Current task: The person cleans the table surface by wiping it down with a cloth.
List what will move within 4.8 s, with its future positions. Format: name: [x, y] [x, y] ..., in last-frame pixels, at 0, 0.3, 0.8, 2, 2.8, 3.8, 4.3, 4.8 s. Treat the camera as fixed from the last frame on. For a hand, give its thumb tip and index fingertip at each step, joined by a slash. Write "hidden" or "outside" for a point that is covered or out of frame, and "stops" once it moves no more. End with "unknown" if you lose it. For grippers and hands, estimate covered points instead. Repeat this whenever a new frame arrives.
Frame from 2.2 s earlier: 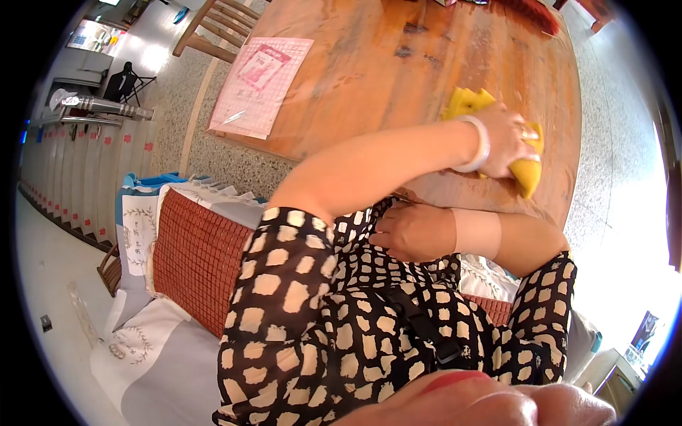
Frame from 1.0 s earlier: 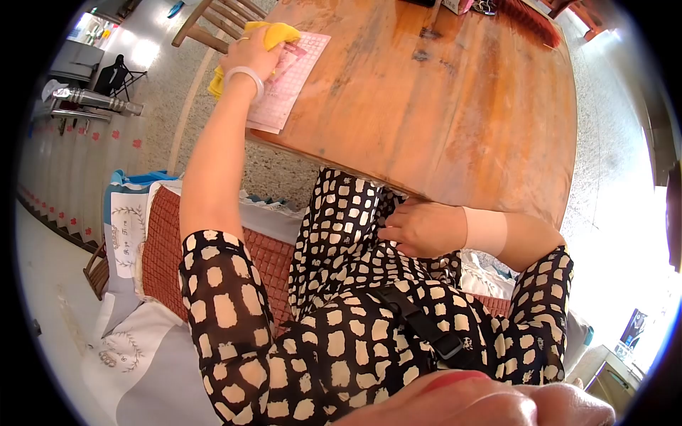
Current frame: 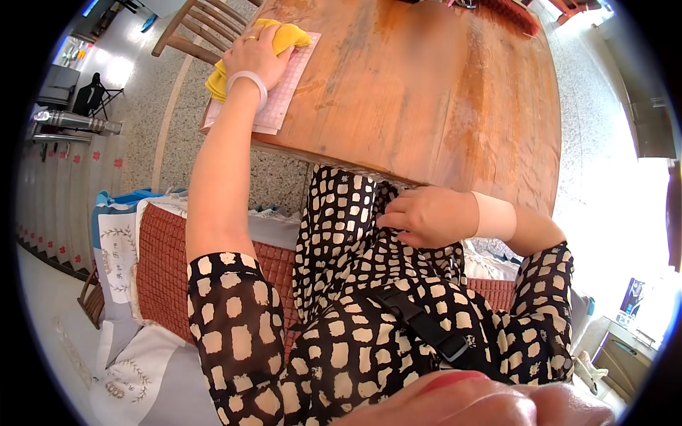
yellow cleaning cloth: [257, 53] [258, 53] [258, 53] [258, 54] [258, 55] [337, 54] [345, 56] [377, 138]
left hand: [286, 47]/[274, 25] [286, 48]/[274, 26] [287, 48]/[274, 26] [286, 49]/[275, 26] [287, 48]/[274, 25] [389, 67]/[376, 40] [398, 76]/[386, 49] [423, 189]/[438, 154]
right hand: [402, 239]/[387, 223] [400, 232]/[379, 216] [430, 67]/[409, 40] [439, 16]/outside [439, 16]/outside [354, 21]/[350, 21] [364, 26]/[365, 33] [416, 151]/[420, 112]

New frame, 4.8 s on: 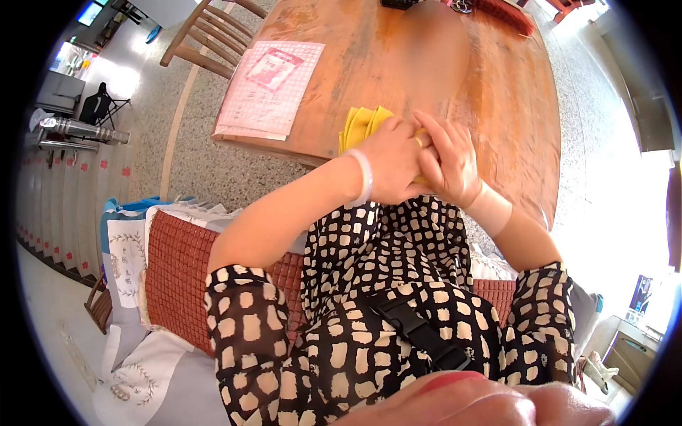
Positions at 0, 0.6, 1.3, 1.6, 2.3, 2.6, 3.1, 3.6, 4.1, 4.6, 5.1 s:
yellow cleaning cloth: [382, 141] [399, 91] [421, 84] [452, 139] [500, 81] [509, 92] [529, 176] [534, 164] [539, 109] [530, 119] [476, 157]
left hand: [427, 189]/[439, 155] [413, 107]/[402, 59] [427, 99]/[419, 55] [454, 166]/[456, 111] [503, 93]/[490, 59] [511, 104]/[501, 69] [525, 198]/[533, 153] [532, 185]/[536, 142] [540, 123]/[534, 87] [527, 136]/[527, 100] [470, 183]/[477, 135]
right hand: [418, 152]/[421, 115] [414, 98]/[412, 59] [429, 89]/[433, 60] [459, 158]/[470, 119] [505, 85]/[504, 63] [515, 98]/[517, 76] [531, 191]/[545, 166] [539, 175]/[549, 149] [543, 114]/[545, 93] [530, 128]/[539, 107] [476, 176]/[492, 137]

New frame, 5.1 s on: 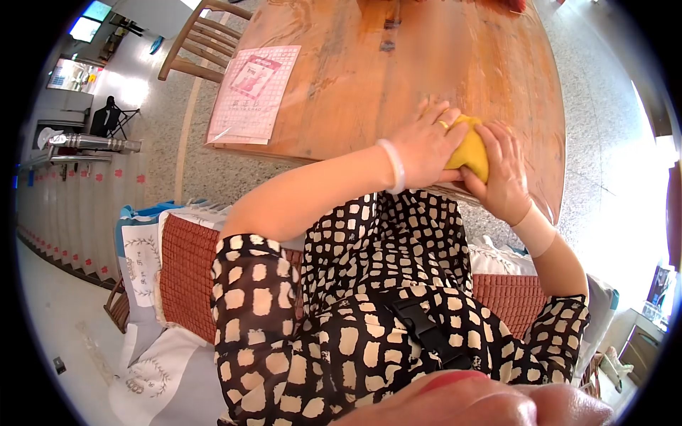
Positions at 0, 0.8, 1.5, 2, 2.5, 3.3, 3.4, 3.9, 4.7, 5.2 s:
yellow cleaning cloth: [464, 147] [323, 62] [272, 112] [273, 56] [320, 60] [542, 70] [540, 84] [509, 161] [358, 79] [359, 98]
left hand: [460, 175]/[464, 123] [319, 78]/[316, 47] [225, 98]/[222, 90] [221, 101]/[220, 97] [228, 95]/[218, 94] stops
right hand: [465, 167]/[478, 124] [321, 74]/[333, 46] [260, 132]/[249, 109] [251, 65]/[256, 42] [310, 73]/[301, 47] [528, 66]/[540, 55] [529, 85]/[538, 66] [502, 182]/[507, 147] [351, 94]/[334, 63] [355, 121]/[339, 87]

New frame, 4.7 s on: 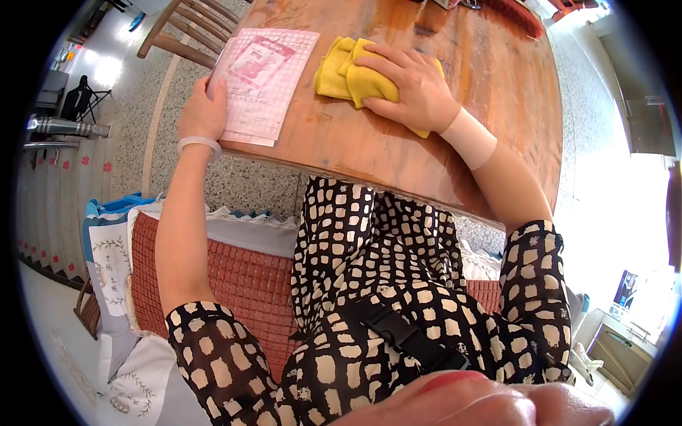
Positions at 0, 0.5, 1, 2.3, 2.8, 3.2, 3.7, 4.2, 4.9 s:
yellow cleaning cloth: [375, 81] [375, 103] [361, 87] [293, 20] [259, 72] [276, 117] [334, 125] stops
left hand: [221, 81]/[207, 80] [221, 81]/[208, 78] [222, 81]/[207, 79] [213, 78]/[205, 78] [180, 91]/[179, 79] [198, 79]/[192, 79] [209, 78]/[199, 82] stops
right hand: [375, 100]/[362, 62] [379, 132]/[368, 92] [357, 108]/[347, 72] [264, 17]/outside [240, 93]/[238, 64] [277, 148]/[256, 118] [396, 28]/outside [425, 11]/outside [418, 15]/outside

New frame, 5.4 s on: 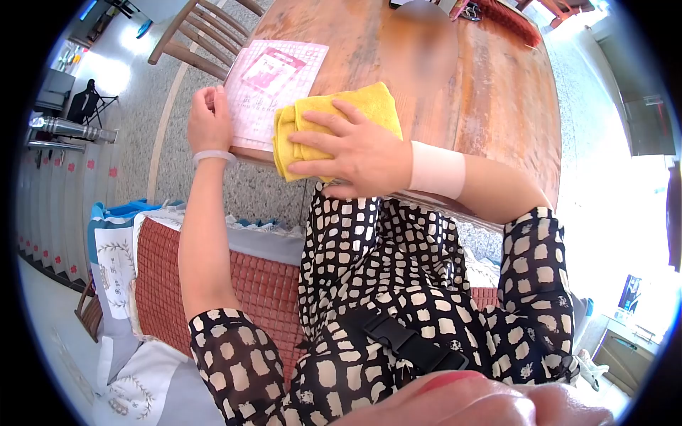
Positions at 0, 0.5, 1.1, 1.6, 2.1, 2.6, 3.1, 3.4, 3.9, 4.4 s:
yellow cleaning cloth: [338, 131] [324, 52] [455, 70] [532, 136] [526, 134] [540, 77] [544, 127] [539, 185] [438, 142] [348, 40]
right hand: [329, 183]/[295, 166] [297, 65]/[289, 43] [435, 67]/[434, 44] [521, 134]/[525, 114] [523, 142]/[526, 120] [529, 66]/[536, 58] [538, 130]/[543, 109] [532, 200]/[542, 175] [426, 166]/[418, 136] [316, 50]/[317, 31]

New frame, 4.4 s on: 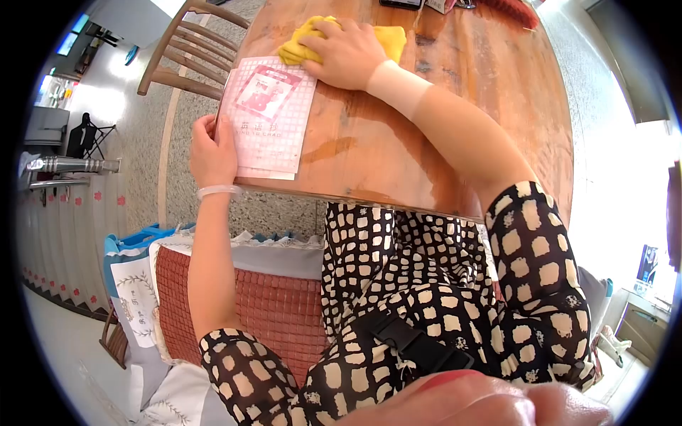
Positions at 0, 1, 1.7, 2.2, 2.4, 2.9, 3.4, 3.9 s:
yellow cleaning cloth: [341, 45] [290, 146] [551, 183] [552, 107] [549, 80] [534, 99] [375, 148] [284, 83]
left hand: [224, 118]/[215, 120] [197, 119]/[199, 120] [208, 118]/[206, 121] [210, 118]/[208, 122] [211, 119]/[208, 123] [214, 116]/[207, 122] [214, 117]/[208, 122] [204, 119]/[203, 122]
right hand: [310, 63]/[307, 42] [272, 194]/[255, 182] [546, 195]/[549, 176] [541, 96]/[544, 82] [534, 66]/[540, 57] [518, 94]/[523, 78] [352, 178]/[338, 155] [257, 115]/[250, 93]

